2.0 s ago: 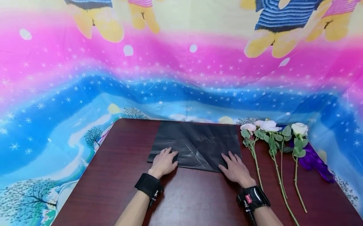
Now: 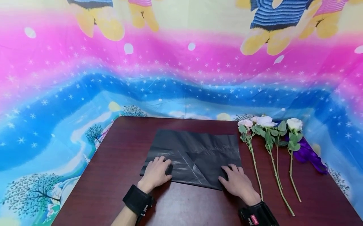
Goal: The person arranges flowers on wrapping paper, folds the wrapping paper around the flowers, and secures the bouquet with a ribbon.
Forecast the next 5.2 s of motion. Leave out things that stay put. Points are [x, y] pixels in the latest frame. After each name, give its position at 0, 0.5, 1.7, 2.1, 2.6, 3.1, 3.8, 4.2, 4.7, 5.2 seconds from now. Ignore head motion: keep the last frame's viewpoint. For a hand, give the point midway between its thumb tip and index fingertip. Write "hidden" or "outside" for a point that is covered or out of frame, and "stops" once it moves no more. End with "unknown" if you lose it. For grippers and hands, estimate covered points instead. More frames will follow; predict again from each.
left hand: [172, 170] [167, 156] [165, 154] [167, 154] [169, 154] [167, 150] [159, 154] [155, 171] [152, 188] [150, 192]
right hand: [221, 173] [230, 159] [230, 163] [230, 166] [231, 164] [235, 155] [241, 162] [244, 178] [240, 203] [234, 207]

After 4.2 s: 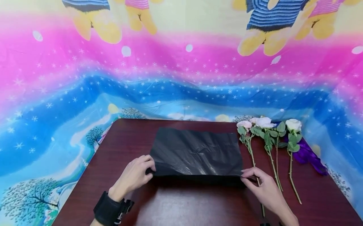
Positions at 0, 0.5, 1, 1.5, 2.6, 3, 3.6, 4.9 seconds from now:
black wrapping paper: [196, 159] [195, 164] [193, 166] [192, 167] [192, 167] [191, 166] stops
left hand: [153, 173] [149, 191] [148, 194] [151, 199] [156, 179] [157, 180] [160, 181] [156, 184]
right hand: [242, 179] [238, 205] [232, 209] [231, 211] [224, 183] [219, 175] [210, 162] [213, 156]

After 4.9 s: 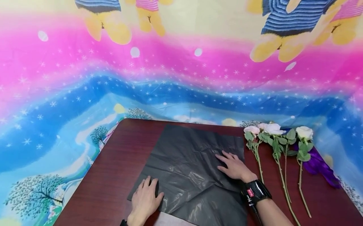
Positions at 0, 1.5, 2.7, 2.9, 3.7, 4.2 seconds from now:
left hand: [160, 188] [159, 167] [161, 164] [163, 165] [171, 160] [179, 162]
right hand: [218, 161] [226, 179] [228, 186] [229, 186] [248, 170] [260, 171]

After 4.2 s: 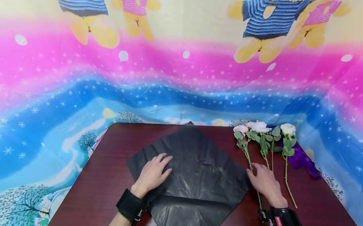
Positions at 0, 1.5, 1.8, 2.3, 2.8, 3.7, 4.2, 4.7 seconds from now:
pink flower stem with bud: [248, 154] [249, 154] [254, 151] [248, 146] [226, 136] [190, 139] [188, 141] [188, 145]
left hand: [172, 164] [185, 173] [182, 172] [177, 172] [171, 171] [164, 173] stops
right hand: [250, 167] [258, 176] [259, 172] [248, 161] [225, 153] [190, 153] [190, 154] [190, 158]

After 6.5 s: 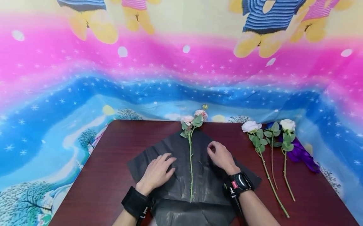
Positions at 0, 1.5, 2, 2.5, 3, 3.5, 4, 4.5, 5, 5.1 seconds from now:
large white rose: [263, 160] [263, 160] [263, 160] [265, 161] [264, 161] [262, 150] [236, 137] [212, 136] [197, 139] [195, 142]
left hand: [176, 164] [202, 166] [207, 169] [209, 171] [209, 170] [202, 168] [191, 165] [180, 165] [173, 167] [172, 167]
right hand: [208, 149] [254, 161] [267, 168] [270, 175] [270, 175] [266, 163] [239, 150] [214, 149] [198, 154] [195, 155]

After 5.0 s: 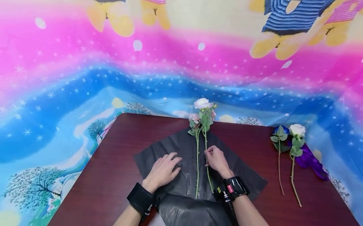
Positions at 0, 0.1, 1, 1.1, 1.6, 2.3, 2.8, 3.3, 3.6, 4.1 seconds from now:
large white rose: [206, 138] [203, 140] [200, 145] stops
left hand: [181, 164] [180, 164] [178, 165] [178, 165] [183, 164] [195, 163] [204, 164] [212, 165] [217, 166] [223, 170]
right hand: [206, 152] [203, 153] [198, 157] [199, 156] [207, 153] [225, 155] [240, 158] [254, 161] [260, 164] [274, 170]

